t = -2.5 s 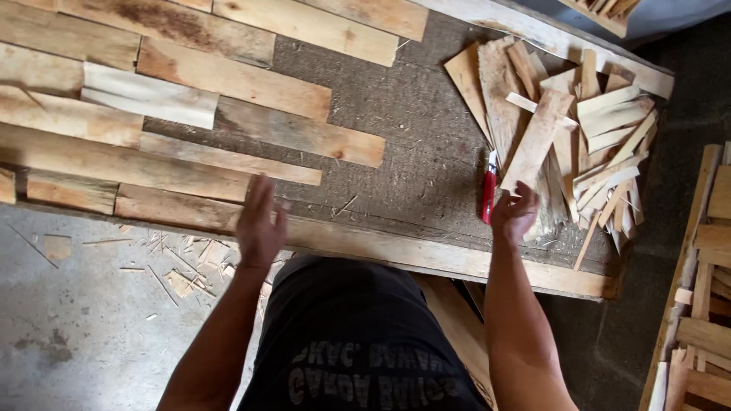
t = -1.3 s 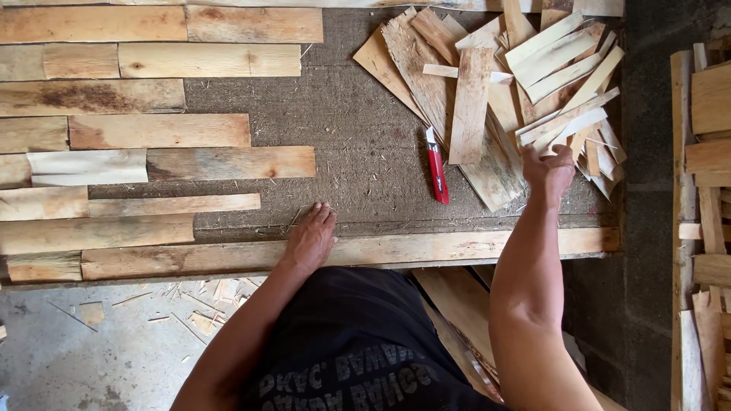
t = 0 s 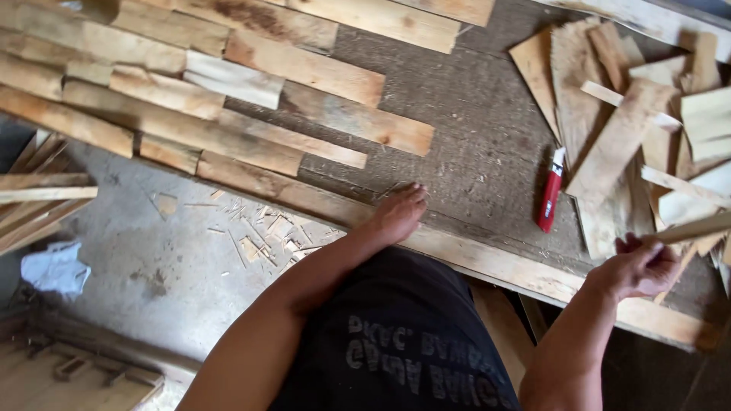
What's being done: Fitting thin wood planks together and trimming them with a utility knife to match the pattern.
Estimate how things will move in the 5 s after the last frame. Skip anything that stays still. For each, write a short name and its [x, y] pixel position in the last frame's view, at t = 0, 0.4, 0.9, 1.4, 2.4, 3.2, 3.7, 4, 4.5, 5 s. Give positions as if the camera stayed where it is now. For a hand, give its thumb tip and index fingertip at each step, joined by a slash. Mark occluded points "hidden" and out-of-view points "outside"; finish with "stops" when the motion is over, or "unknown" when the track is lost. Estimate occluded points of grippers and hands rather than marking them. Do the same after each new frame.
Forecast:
red utility knife: [552, 192] [552, 192] [552, 192] [552, 192] [552, 192] [552, 192] [545, 187] [543, 185] [534, 199] [534, 199]
narrow pale wood strip: [702, 226] [394, 115] [312, 140] [304, 135] [308, 129] [390, 158] [410, 168] [417, 174] [467, 179] [566, 170]
left hand: [417, 225]/[420, 201] [406, 183]/[403, 166] [316, 145]/[318, 149] [310, 141]/[312, 145] [306, 134]/[309, 134] [325, 140]/[323, 144] [358, 140]/[359, 141] [367, 147]/[368, 147] [422, 143]/[426, 146] [528, 134]/[533, 135]
right hand: [658, 242]/[659, 241] [456, 195]/[454, 191] [408, 163]/[397, 162] [386, 163]/[383, 165] [377, 151]/[376, 152] [472, 180]/[466, 176] [526, 207]/[550, 203] [535, 208]/[553, 205] [695, 236]/[715, 256] outside

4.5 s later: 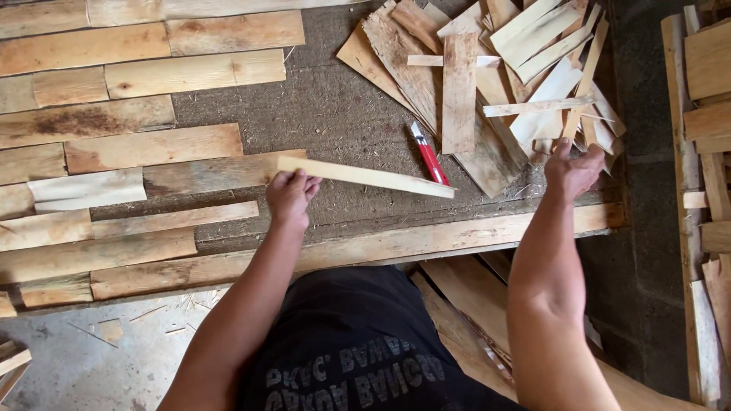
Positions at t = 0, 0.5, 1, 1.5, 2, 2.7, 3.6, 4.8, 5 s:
red utility knife: [429, 156] [429, 156] [429, 156] [429, 156] [429, 156] [429, 156] [435, 170] [412, 195] [409, 195]
narrow pale wood strip: [367, 177] [445, 132] [431, 144] stops
tan wood strip with reddish knot: [586, 80] [639, 82] [704, 70] [342, 106] [255, 178] [224, 208] [302, 220] [318, 208] [317, 208]
left hand: [300, 169]/[305, 170] [386, 121]/[392, 120] [401, 147]/[387, 137] [353, 163]/[354, 144] [274, 215]/[272, 207] [266, 223]/[264, 219] [303, 227]/[311, 202] [312, 216]/[330, 202] [313, 214]/[330, 201]
right hand: [566, 141]/[588, 151] [610, 163]/[611, 164] [637, 160]/[638, 162] [387, 215]/[376, 209] [299, 216]/[294, 209] [247, 229]/[245, 220] [418, 191]/[429, 168] [429, 223]/[414, 190] [425, 221]/[411, 188]

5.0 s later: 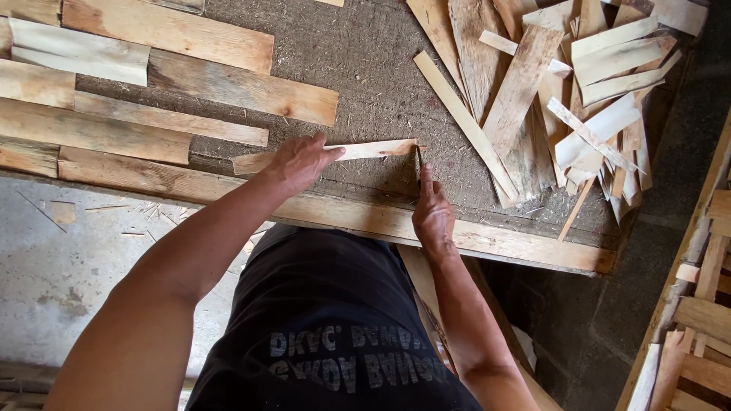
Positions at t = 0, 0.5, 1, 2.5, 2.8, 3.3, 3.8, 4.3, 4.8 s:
red utility knife: [420, 169] [418, 169] [417, 170] [437, 179] [451, 144] [480, 129] [425, 151] [424, 159] [425, 150]
tan wood strip with reddish knot: [327, 154] [326, 157] [324, 169] [330, 181] [340, 184] [321, 178] [368, 81] [397, 93] [385, 118]
left hand: [321, 159]/[342, 151] [323, 161]/[341, 150] [363, 165]/[390, 152] [381, 158]/[411, 145] [390, 172]/[409, 129] [359, 155]/[367, 124] [357, 9]/outside [386, 120]/[385, 109] [379, 158]/[376, 113]
right hand: [433, 201]/[431, 163] [432, 204]/[428, 167] [434, 200]/[428, 165] [439, 198]/[443, 182] [437, 151]/[443, 152] [454, 140]/[460, 136] [403, 171]/[404, 162] [397, 178]/[403, 173] [410, 165]/[415, 160]

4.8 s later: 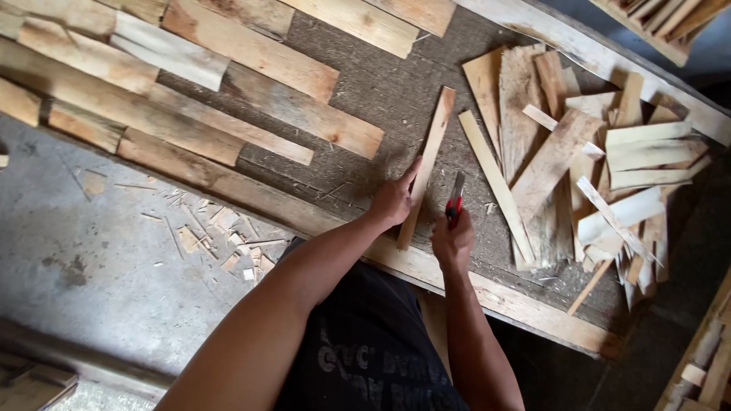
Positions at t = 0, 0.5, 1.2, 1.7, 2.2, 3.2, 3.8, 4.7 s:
red utility knife: [455, 203] [446, 131] [444, 131] [441, 145] [456, 174] [431, 170] [440, 213] [437, 168]
tan wood strip with reddish knot: [426, 167] [423, 170] [427, 168] [426, 169] [428, 166] [429, 145] [429, 147] [432, 141]
left hand: [412, 201]/[419, 160] [413, 204]/[422, 172] [414, 203]/[425, 171] [414, 203]/[427, 172] [414, 196]/[427, 167] [417, 171]/[425, 158] [417, 180]/[426, 155] [421, 170]/[428, 154]
right hand: [440, 214]/[446, 210] [451, 141]/[456, 118] [448, 152]/[454, 117] [433, 167]/[454, 131] [461, 189]/[464, 161] [428, 187]/[442, 163] [443, 234]/[442, 207] [437, 185]/[446, 162]

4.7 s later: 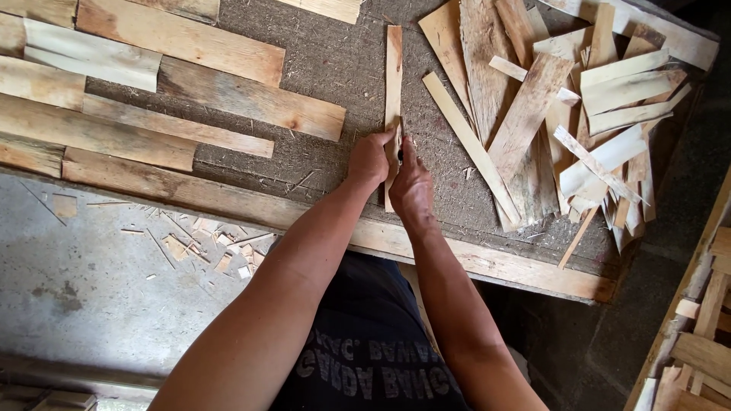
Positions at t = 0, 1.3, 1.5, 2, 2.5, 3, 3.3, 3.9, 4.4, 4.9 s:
red utility knife: [402, 146] [450, 177] stops
tan wood strip with reddish knot: [393, 118] [350, 103] [310, 122] [196, 139] [153, 107] [144, 103] [142, 101] [147, 105] [146, 103] [154, 105]
left hand: [387, 150]/[391, 132] [374, 169]/[369, 158] [337, 153]/[335, 149] [183, 133]/[193, 138] [110, 126]/[84, 102] [117, 126]/[90, 100] [112, 124]/[85, 97] [117, 128]/[87, 94] [111, 125]/[86, 95] [108, 124]/[79, 95]
right hand: [405, 165]/[411, 138] [369, 201]/[387, 173] [359, 202]/[366, 178] [266, 177]/[259, 158] [227, 134]/[223, 115] [212, 129]/[205, 109] [217, 130]/[212, 109] [218, 131]/[214, 112] [224, 133]/[218, 109] [242, 131]/[237, 108]

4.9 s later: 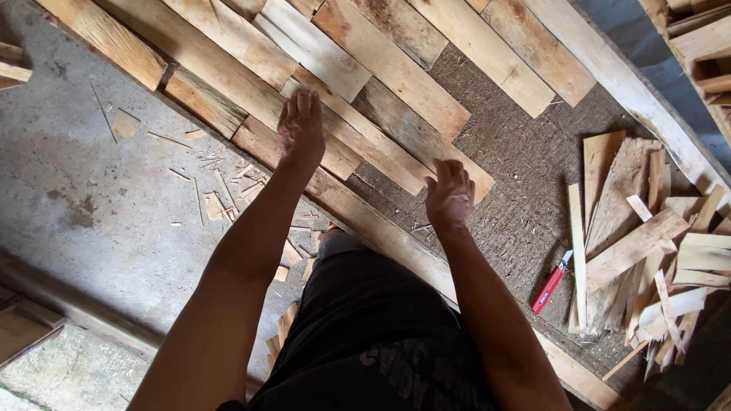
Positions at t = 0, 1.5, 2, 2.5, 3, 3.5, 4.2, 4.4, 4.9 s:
red utility knife: [552, 283] [552, 283] [552, 283] [552, 283] [550, 286] [553, 283] [416, 227] [406, 210] [395, 203]
tan wood strip with reddish knot: [365, 126] [371, 126] [364, 125] [362, 130] [370, 136] [377, 135] [352, 126] [349, 128] [345, 130]
left hand: [311, 119]/[308, 87] [318, 119]/[311, 91] [347, 136]/[353, 118] [409, 217]/[415, 175] [410, 221]/[416, 178] [413, 216]/[416, 174] [385, 200]/[403, 173] [383, 198]/[399, 176] [369, 178]/[404, 178]
right hand: [425, 180]/[433, 161] [436, 191]/[448, 182] [436, 200]/[445, 193] [464, 262]/[471, 258] [545, 291]/[568, 292] [543, 288]/[550, 292] [402, 239]/[411, 227] [394, 223]/[414, 208] [385, 231]/[412, 205]

